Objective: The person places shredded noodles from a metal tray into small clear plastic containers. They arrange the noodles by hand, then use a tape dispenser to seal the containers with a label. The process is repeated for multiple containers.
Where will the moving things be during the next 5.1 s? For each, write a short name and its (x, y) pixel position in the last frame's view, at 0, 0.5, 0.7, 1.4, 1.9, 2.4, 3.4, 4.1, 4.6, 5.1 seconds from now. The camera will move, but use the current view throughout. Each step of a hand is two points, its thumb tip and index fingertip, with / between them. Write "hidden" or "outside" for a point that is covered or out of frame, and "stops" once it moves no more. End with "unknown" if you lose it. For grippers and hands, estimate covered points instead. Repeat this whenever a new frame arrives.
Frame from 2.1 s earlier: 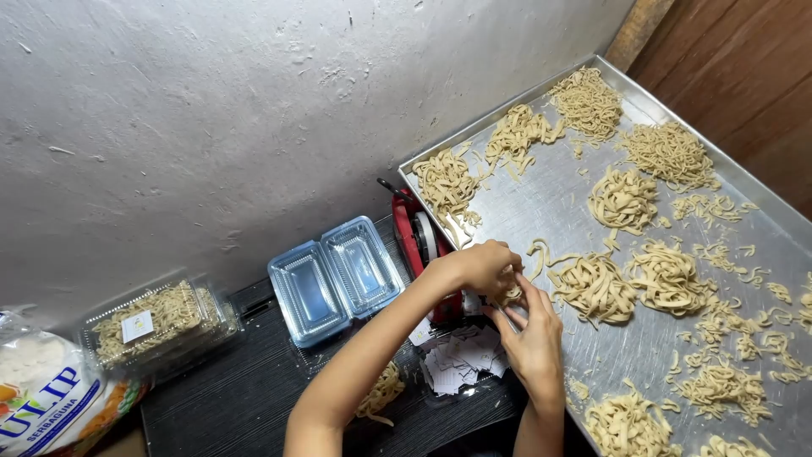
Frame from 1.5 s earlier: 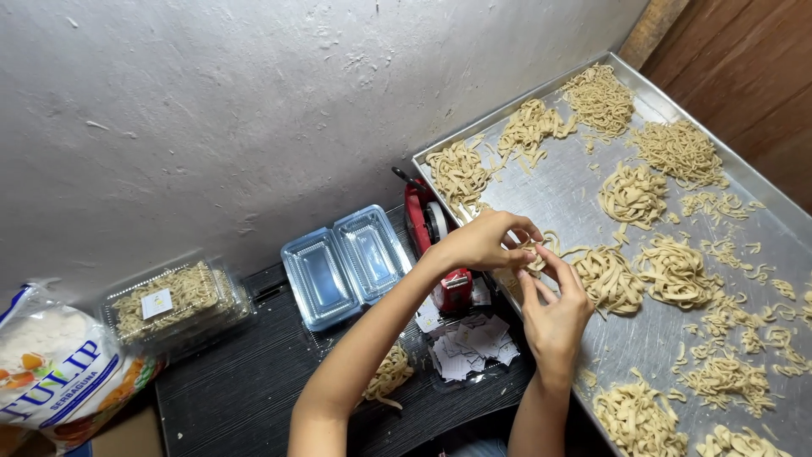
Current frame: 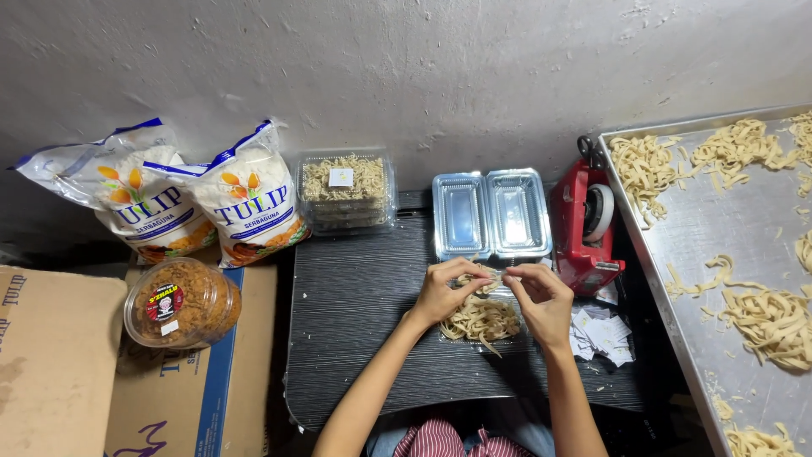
handful of flat noodles: (480, 279) (480, 290) (479, 292) (479, 294) (480, 299) (476, 299) (473, 299) (472, 299) (472, 298) (469, 290)
left hand: (489, 280)/(489, 277) (484, 291)/(485, 290) (481, 293)/(481, 293) (480, 296)/(480, 296) (471, 308)/(467, 308) (472, 317)/(465, 315) (473, 303)/(471, 300) (466, 309)/(464, 307) (465, 328)/(459, 321) (466, 290)/(466, 272)
right hand: (506, 277)/(509, 266) (495, 296)/(494, 294) (488, 299)/(492, 281) (484, 303)/(483, 296) (496, 297)/(492, 302) (490, 274)/(489, 265) (488, 307)/(474, 283) (484, 311)/(474, 293) (475, 278)/(483, 272) (472, 291)/(471, 281)

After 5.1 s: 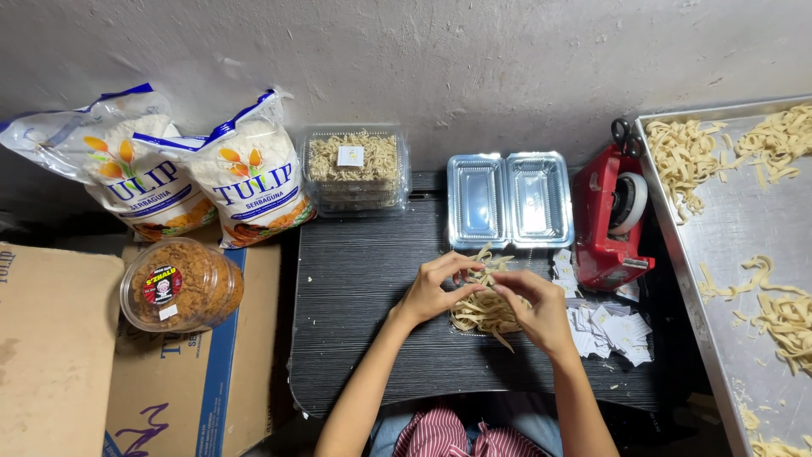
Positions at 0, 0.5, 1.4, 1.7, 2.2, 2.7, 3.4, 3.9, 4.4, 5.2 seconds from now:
handful of flat noodles: (486, 286) (481, 292) (491, 299) (487, 299) (491, 306) (495, 307) stops
left hand: (483, 285)/(484, 266) (474, 277)/(471, 272) (482, 284)/(481, 269) (482, 283)/(487, 275) (488, 295)/(491, 289) (497, 334)/(490, 292) (491, 333)/(472, 296) (490, 329)/(484, 284) (493, 328)/(492, 304) (493, 325)/(497, 304)
right hand: (490, 287)/(489, 276) (489, 272)/(493, 272) (513, 312)/(517, 293) (490, 295)/(494, 258) (506, 299)/(503, 290) (503, 292)/(497, 266) (504, 333)/(522, 296) (503, 329)/(502, 283) (515, 328)/(510, 304) (505, 325)/(505, 313)

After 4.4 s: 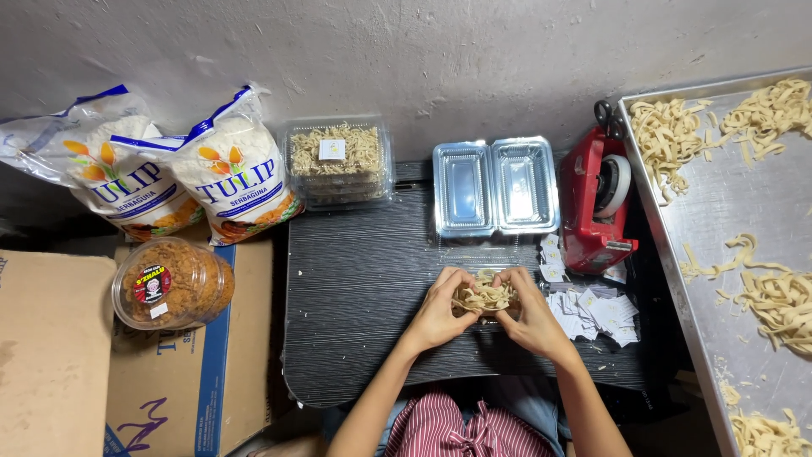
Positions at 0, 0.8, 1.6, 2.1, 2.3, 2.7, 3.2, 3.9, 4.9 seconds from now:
left hand: (476, 313)/(474, 289) (476, 311)/(479, 290) (476, 333)/(478, 283) (469, 329)/(479, 294) (466, 313)/(474, 302) (483, 319)/(468, 266) (488, 316)/(481, 271) (483, 343)/(477, 309) (482, 349)/(475, 311)
right hand: (498, 313)/(493, 289) (488, 309)/(487, 298) (484, 324)/(480, 288) (482, 329)/(484, 299) (487, 315)/(486, 299) (519, 251)/(515, 222) (516, 238)/(517, 231) (510, 338)/(509, 324) (613, 237)/(620, 245)

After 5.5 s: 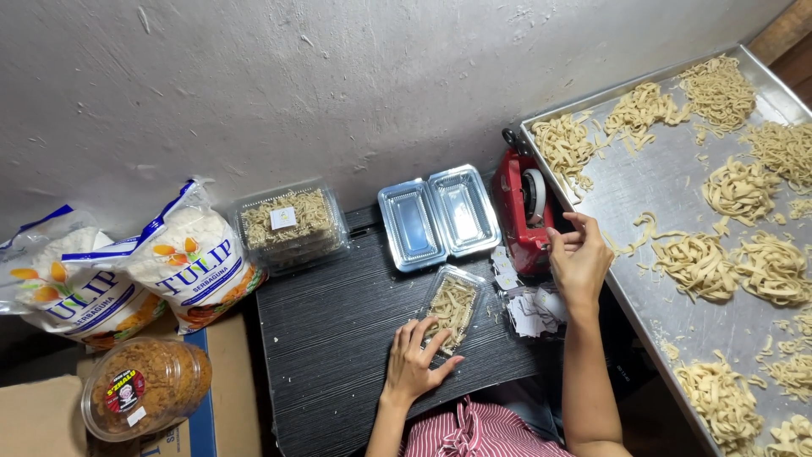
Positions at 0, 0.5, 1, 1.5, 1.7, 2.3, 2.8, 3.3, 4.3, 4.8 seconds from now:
handful of flat noodles: (450, 311) (451, 308) (452, 306) (453, 306) (453, 306) (443, 297) stops
piece of clear tape: hidden (552, 249) (552, 250) (553, 251) (554, 253) (463, 328) (456, 324) (458, 321) (460, 321) hidden
left hand: (461, 359)/(447, 331) (463, 355)/(448, 329) (463, 354)/(448, 328) (472, 360)/(450, 328) (473, 360)/(449, 327) (451, 335)/(450, 316) (447, 331)/(448, 325) (445, 333)/(457, 319) (447, 333)/(455, 323) (441, 341)/(453, 332)
right hand: (551, 229)/(564, 216) (552, 250)/(559, 250) (551, 252)/(550, 257) (551, 253)/(552, 256) (555, 255)/(553, 260) (464, 330)/(462, 338) (464, 323)/(457, 330) (461, 326)/(456, 331) (466, 330)/(456, 327) (504, 320)/(497, 313)

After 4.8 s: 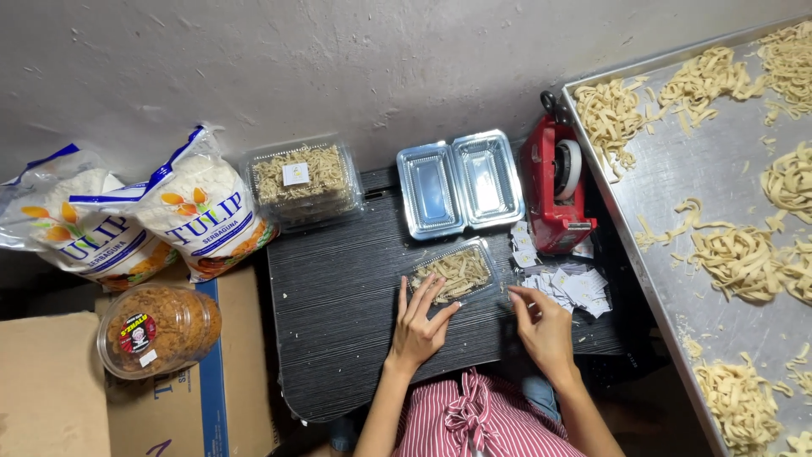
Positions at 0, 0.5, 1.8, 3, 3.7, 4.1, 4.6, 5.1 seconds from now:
small white paper label: hidden hidden (498, 305) (425, 301) (427, 301) (424, 302) (437, 305) (444, 314)
piece of clear tape: hidden hidden hidden hidden (574, 233) (575, 236) (467, 296) (449, 305)
left hand: (446, 313)/(459, 305) (455, 313)/(460, 310) (500, 309)/(491, 290) (416, 302)/(419, 294) (420, 300)/(424, 293) (422, 300)/(421, 291) (434, 302)/(439, 293) (444, 311)/(448, 299)
right hand: (513, 298)/(507, 291) (528, 264)/(533, 247) (516, 309)/(512, 312) (575, 209)/(585, 195) (572, 234)/(572, 236) (574, 238)/(574, 243) (467, 305)/(465, 304) (452, 316)/(455, 307)

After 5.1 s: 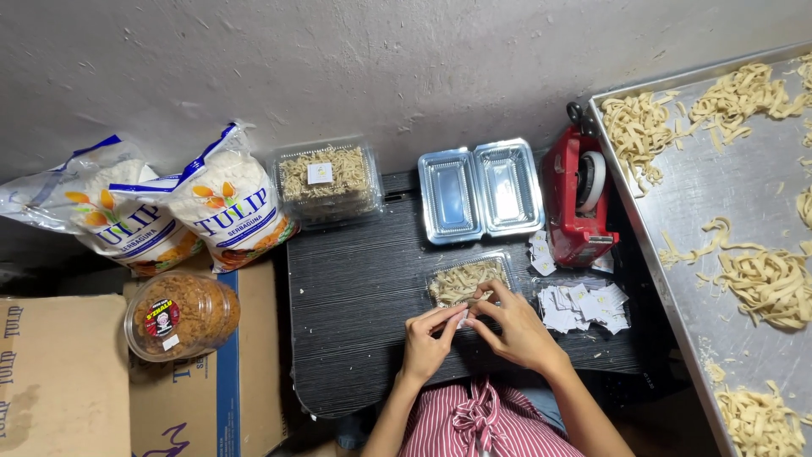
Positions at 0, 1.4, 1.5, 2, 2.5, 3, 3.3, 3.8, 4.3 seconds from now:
clear plastic clamshell container: (469, 283) (468, 284) (468, 284) (469, 285) (462, 286) (381, 284) (352, 265) (314, 171) (318, 166)
handful of flat noodles: (467, 283) (467, 282) (467, 282) (468, 283) (461, 284) (382, 284) (353, 265) (316, 171) (321, 165)
small white paper label: (461, 320) (467, 288) (467, 288) (465, 288) (462, 291) (378, 288) (348, 270) (308, 167) (311, 165)
left hand: (461, 316)/(466, 305) (470, 307)/(467, 298) (470, 308)/(466, 298) (468, 308)/(465, 298) (465, 310)/(458, 298) (396, 304)/(373, 294) (372, 292)/(343, 276) (330, 201)/(300, 164) (335, 191)/(305, 158)
right hand: (468, 322)/(472, 314) (477, 282)/(488, 251) (477, 281)/(487, 252) (494, 294)/(468, 285) (481, 290)/(488, 271) (404, 300)/(411, 274) (376, 283)/(383, 255) (340, 186)/(342, 150) (390, 190)/(393, 163)

